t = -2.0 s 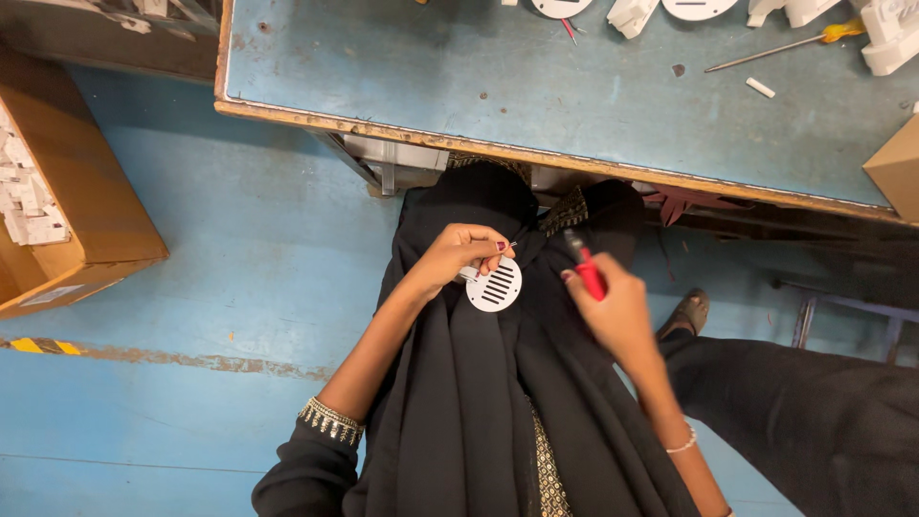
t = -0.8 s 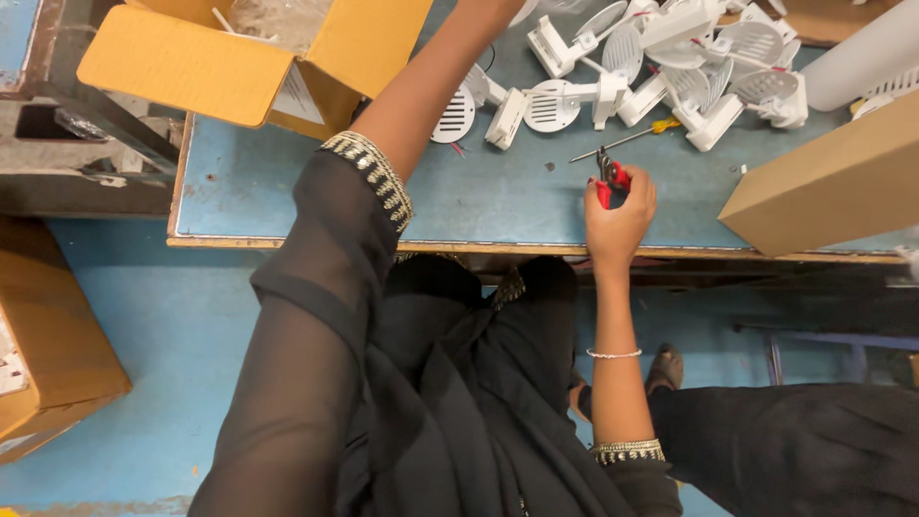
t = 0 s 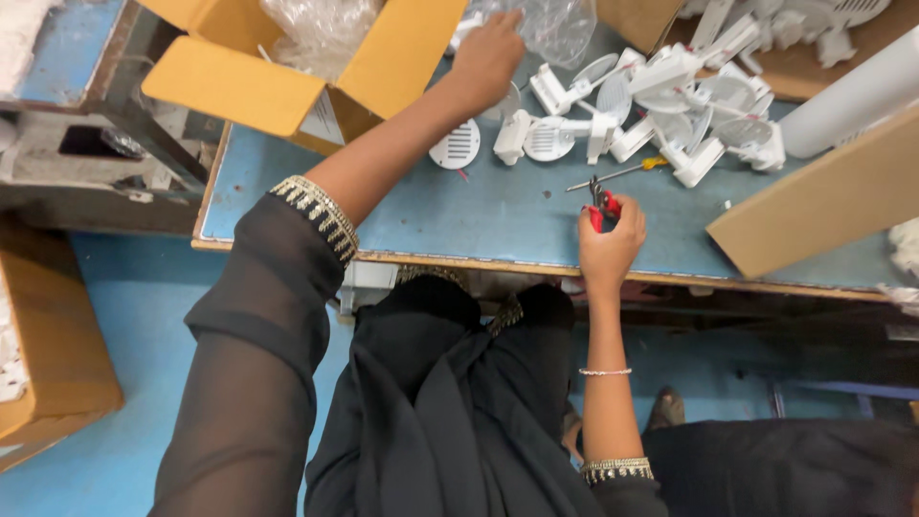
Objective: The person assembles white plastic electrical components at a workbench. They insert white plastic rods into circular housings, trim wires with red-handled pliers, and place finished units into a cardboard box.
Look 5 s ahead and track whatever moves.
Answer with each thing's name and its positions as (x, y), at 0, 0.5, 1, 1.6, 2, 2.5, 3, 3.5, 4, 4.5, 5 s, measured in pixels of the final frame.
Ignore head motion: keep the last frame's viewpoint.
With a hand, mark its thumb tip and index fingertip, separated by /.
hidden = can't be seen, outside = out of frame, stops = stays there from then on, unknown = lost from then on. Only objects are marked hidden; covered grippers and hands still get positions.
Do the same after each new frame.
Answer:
red-handled pliers: (602, 205) (595, 252) (504, 370) (516, 357) (503, 356) (464, 357) (511, 311) (472, 321) (473, 321) (479, 324) (482, 325)
white slotted circular housing: (508, 124) (527, 219) (469, 367) (461, 354) (458, 338) (427, 312) (429, 305) (428, 326) (429, 329) (439, 331) (443, 330)
left hand: (505, 62)/(515, 50) (515, 188)/(503, 164) (438, 360)/(434, 351) (432, 359)/(444, 344) (426, 311)/(436, 312) (414, 276)/(433, 285) (435, 316)/(446, 323) (435, 330)/(442, 338) (437, 340)/(444, 336) (447, 345)/(451, 344) (452, 334)/(455, 338)
right hand: (587, 210)/(610, 201) (581, 248)/(580, 247) (499, 350)/(463, 353) (481, 363)/(479, 342) (468, 353)/(475, 331) (433, 360)/(444, 329) (478, 315)/(475, 307) (451, 323)/(452, 326) (456, 325)/(455, 327) (461, 331)/(457, 331) (464, 326)/(465, 327)

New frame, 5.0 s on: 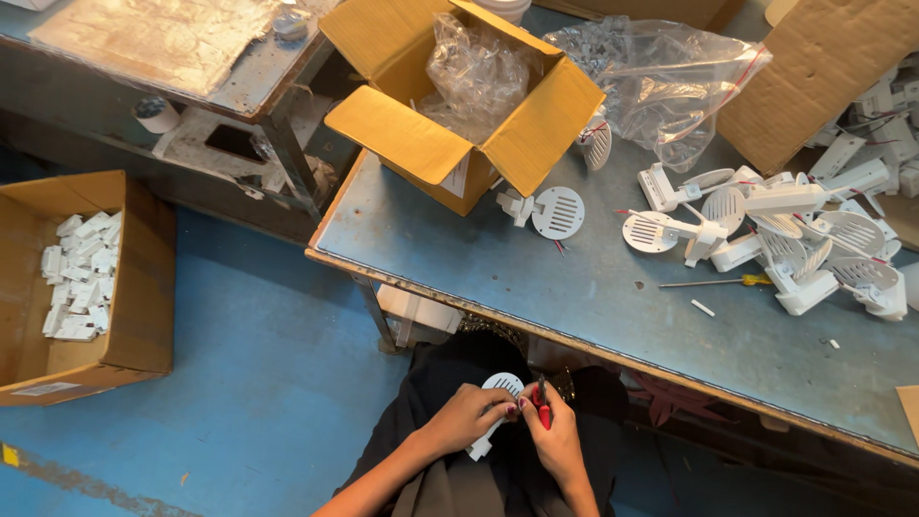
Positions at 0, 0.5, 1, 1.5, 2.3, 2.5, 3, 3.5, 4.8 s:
red-handled pliers: (541, 405) (519, 413) (508, 423) (518, 425) (517, 435) (517, 433) (519, 450) (519, 450) (511, 486)
white slotted circular housing: (498, 398) (493, 400) (463, 416) (458, 452) (455, 459) (453, 459) (447, 468) (446, 470) (442, 475)
left hand: (511, 407)/(512, 411) (503, 401)/(504, 406) (473, 412)/(473, 424) (486, 423)/(489, 431) (483, 436)/(485, 444) (485, 437)/(488, 442) (479, 444)/(487, 449) stops
right hand: (523, 401)/(523, 401) (514, 410)/(519, 397) (488, 411)/(486, 412) (496, 423)/(495, 425) (496, 431)/(496, 434) (497, 430)/(495, 434) (503, 437)/(499, 440) (500, 437)/(496, 442) (495, 472)/(492, 499)

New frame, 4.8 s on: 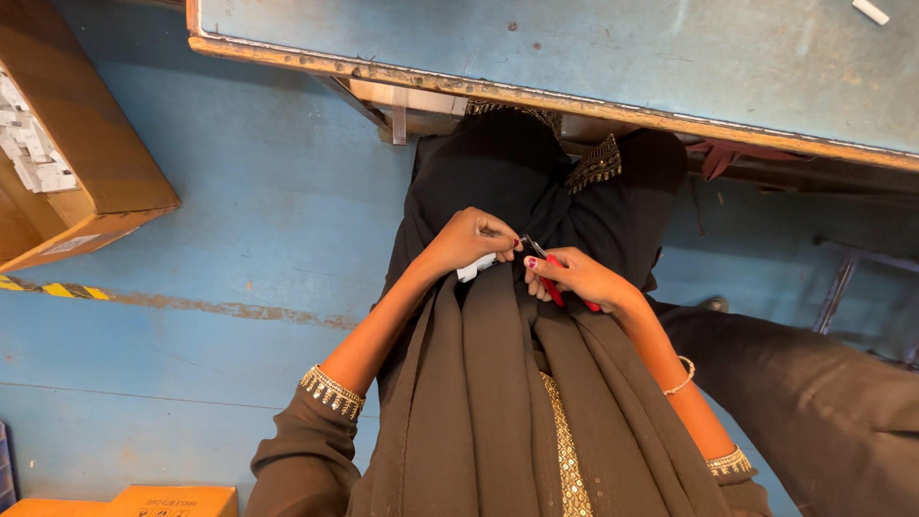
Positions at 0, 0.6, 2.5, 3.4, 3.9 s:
red-handled pliers: (550, 270) (551, 265) (631, 243) (600, 227) (636, 228)
white slotted circular housing: (477, 266) (477, 266) outside outside hidden
right hand: (531, 261)/(531, 283) (526, 267)/(545, 285) (633, 230)/(607, 216) (593, 232)/(573, 208) (612, 233)/(607, 206)

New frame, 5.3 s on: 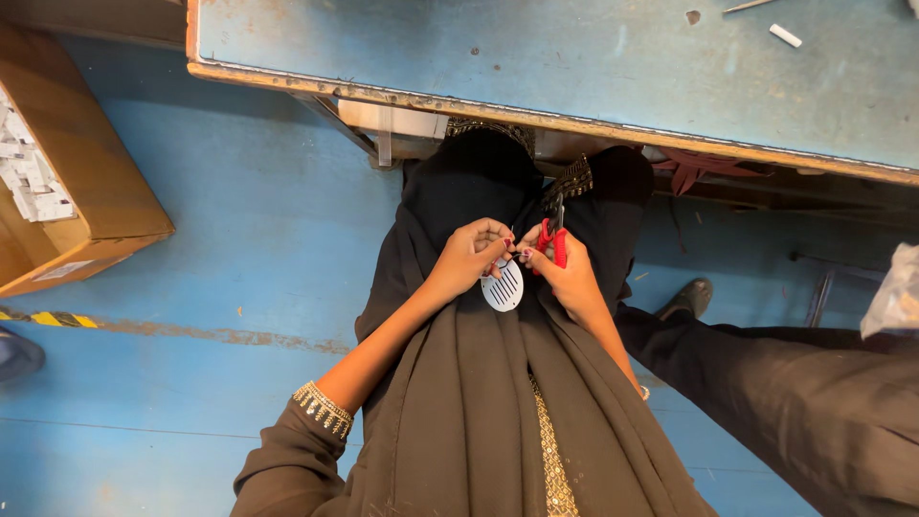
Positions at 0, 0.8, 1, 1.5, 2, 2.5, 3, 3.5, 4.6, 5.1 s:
red-handled pliers: (553, 237) (559, 241) (559, 240) (559, 240) (560, 235) (553, 266) (547, 277) stops
left hand: (505, 241)/(509, 240) (511, 254)/(514, 257) (511, 259)/(513, 262) (514, 260)/(517, 268) (511, 259)/(515, 266) (507, 247)/(509, 254) (509, 246)/(512, 252) (509, 244)/(512, 250) (512, 254)/(516, 259) (511, 254)/(517, 258)
right hand: (527, 250)/(526, 241) (530, 255)/(535, 246) (531, 257)/(536, 247) (529, 260)/(536, 250) (531, 254)/(533, 241) (535, 277)/(532, 276) (531, 290)/(527, 295) (528, 291)/(530, 299) (534, 292)/(532, 295) (534, 290)/(549, 299)

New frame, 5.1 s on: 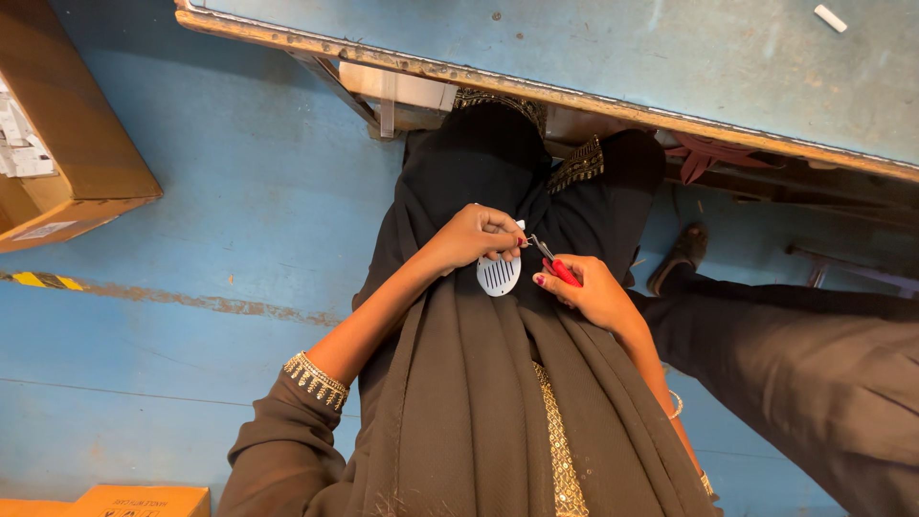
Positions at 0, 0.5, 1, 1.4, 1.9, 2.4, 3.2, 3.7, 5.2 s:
red-handled pliers: (556, 266) (769, 104) outside outside outside stops
white slotted circular housing: (498, 271) (499, 255) (492, 231) (465, 203) (465, 202) (463, 251) (477, 261) (480, 253) (498, 249)
thin white plastic rod: hidden hidden hidden hidden hidden hidden (563, 191) (573, 187) (584, 182)
left hand: (515, 239)/(521, 243) (513, 233)/(520, 232) (507, 225)/(506, 228) (490, 235)/(488, 234) (487, 250)/(487, 245) (503, 193)/(507, 195) (508, 212)/(514, 219) (514, 204)/(518, 211) (531, 204)/(532, 212)
right hand: (538, 276)/(552, 286) (723, 113)/(759, 92) outside outside outside outside (534, 209)/(525, 199) (536, 202)/(528, 195) (556, 190)/(545, 197)

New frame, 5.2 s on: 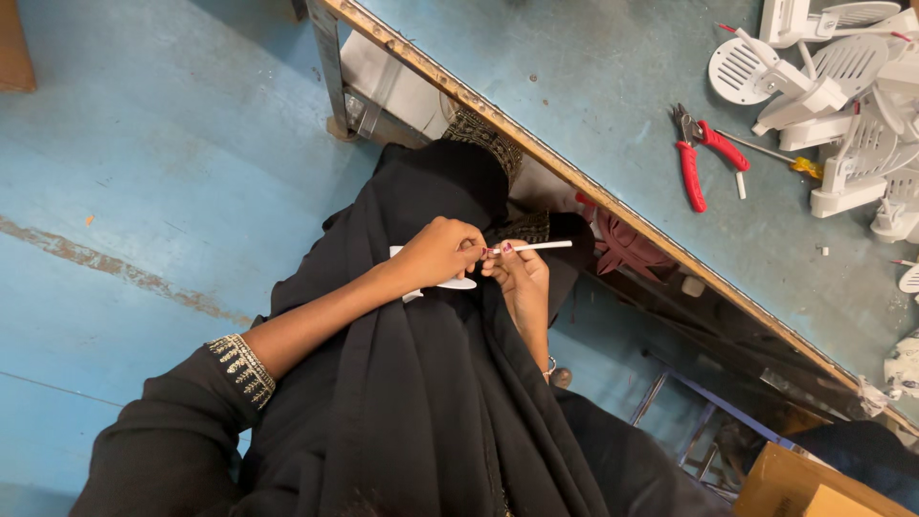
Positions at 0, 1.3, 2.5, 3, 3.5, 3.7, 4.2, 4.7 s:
white slotted circular housing: (439, 281) (453, 296) (447, 302) (437, 300) stops
thin white plastic rod: (533, 247) (517, 261) (514, 273) (497, 280) (486, 278) stops
left hand: (483, 251)/(481, 258) (462, 291)/(458, 271) (453, 285)/(458, 281) (438, 322)/(459, 277) (445, 323)/(457, 283) (448, 321)/(462, 276) (448, 321)/(462, 278) (448, 322)/(458, 281)
right hand: (508, 246)/(495, 249) (484, 271)/(479, 268) (471, 273)/(475, 291) (448, 282)/(450, 296) (452, 286)/(455, 277) (461, 285)/(457, 280) (449, 278)/(456, 285) (450, 283)/(449, 279)

